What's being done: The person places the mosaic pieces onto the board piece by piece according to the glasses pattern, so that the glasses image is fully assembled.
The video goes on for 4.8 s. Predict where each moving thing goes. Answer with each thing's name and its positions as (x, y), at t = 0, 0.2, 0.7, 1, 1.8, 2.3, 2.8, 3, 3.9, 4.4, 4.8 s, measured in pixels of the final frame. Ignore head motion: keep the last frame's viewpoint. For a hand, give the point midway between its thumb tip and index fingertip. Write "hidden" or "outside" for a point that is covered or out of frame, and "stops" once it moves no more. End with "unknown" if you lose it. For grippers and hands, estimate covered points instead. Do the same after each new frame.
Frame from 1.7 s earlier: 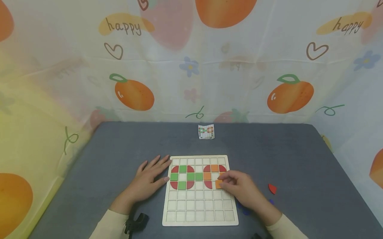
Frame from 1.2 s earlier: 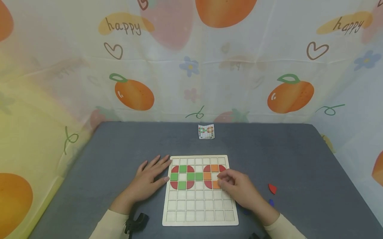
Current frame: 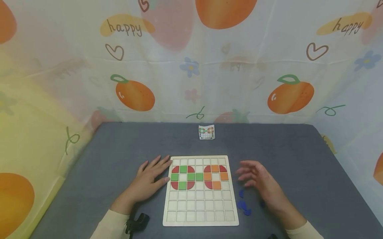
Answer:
red quarter-circle tile: (276, 189) (276, 189) (276, 189) (276, 189) (278, 187) (278, 186) (276, 182) (272, 180) (234, 183) (226, 185) (225, 185)
right hand: (244, 164) (255, 164) (277, 165) (277, 172) (270, 185) (271, 187) (269, 182) (264, 179) (230, 180) (222, 182) (222, 177)

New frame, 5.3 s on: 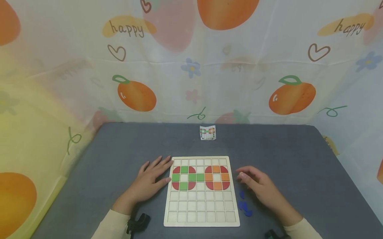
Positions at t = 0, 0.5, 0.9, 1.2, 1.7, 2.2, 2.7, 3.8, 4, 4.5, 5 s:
blue semicircle tile: (242, 195) (242, 195) (242, 193) (241, 192) (241, 189) (227, 190) (194, 197) (177, 195) stops
right hand: (234, 173) (239, 185) (237, 193) (235, 192) (235, 190) (221, 192) (189, 198) (172, 195) (173, 195) (171, 198) (176, 195)

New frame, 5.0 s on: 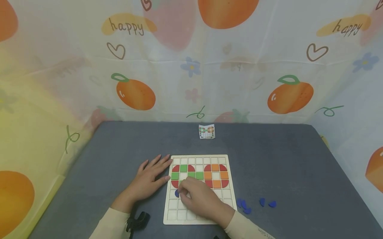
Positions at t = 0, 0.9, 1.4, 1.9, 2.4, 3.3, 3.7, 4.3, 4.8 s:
blue semicircle tile: (239, 202) (239, 202) (239, 202) (239, 202) (239, 202) (239, 202) (241, 199) (241, 196) (237, 193)
blue semicircle tile: (244, 204) (244, 204) (244, 204) (244, 204) (244, 204) (244, 204) (244, 199) (246, 195) hidden
right hand: (176, 193) (170, 196) (171, 195) (182, 185) (216, 175) (233, 197) (234, 198) (236, 196) (231, 193)

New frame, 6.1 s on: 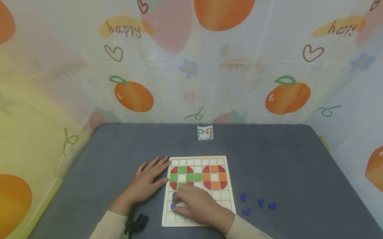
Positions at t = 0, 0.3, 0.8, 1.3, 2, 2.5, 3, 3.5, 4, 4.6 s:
right hand: (170, 205) (168, 204) (168, 208) (168, 206) (168, 208) (168, 203) (183, 194) (218, 179) (242, 177) (237, 193)

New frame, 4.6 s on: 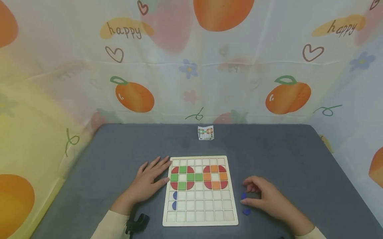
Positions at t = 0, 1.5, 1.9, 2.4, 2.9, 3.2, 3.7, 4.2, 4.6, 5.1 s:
blue semicircle tile: (244, 197) (237, 190) (207, 206) (183, 214) (179, 214) stops
right hand: (237, 193) (231, 193) (203, 207) (180, 215) (177, 215) (176, 216) (176, 215) (176, 215) (176, 211) (195, 195)

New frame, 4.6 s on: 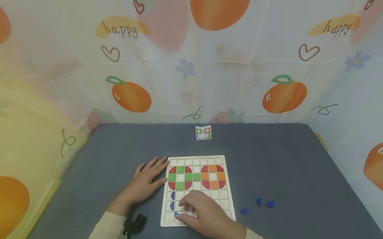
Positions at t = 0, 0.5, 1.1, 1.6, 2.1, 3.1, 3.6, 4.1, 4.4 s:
blue semicircle tile: (244, 211) (244, 211) (244, 211) (244, 211) (243, 205) (247, 197) (247, 196) (244, 194) (241, 193)
right hand: (174, 211) (192, 195) (232, 178) (237, 188) (238, 205) (243, 193) (241, 197) (238, 196) (233, 195)

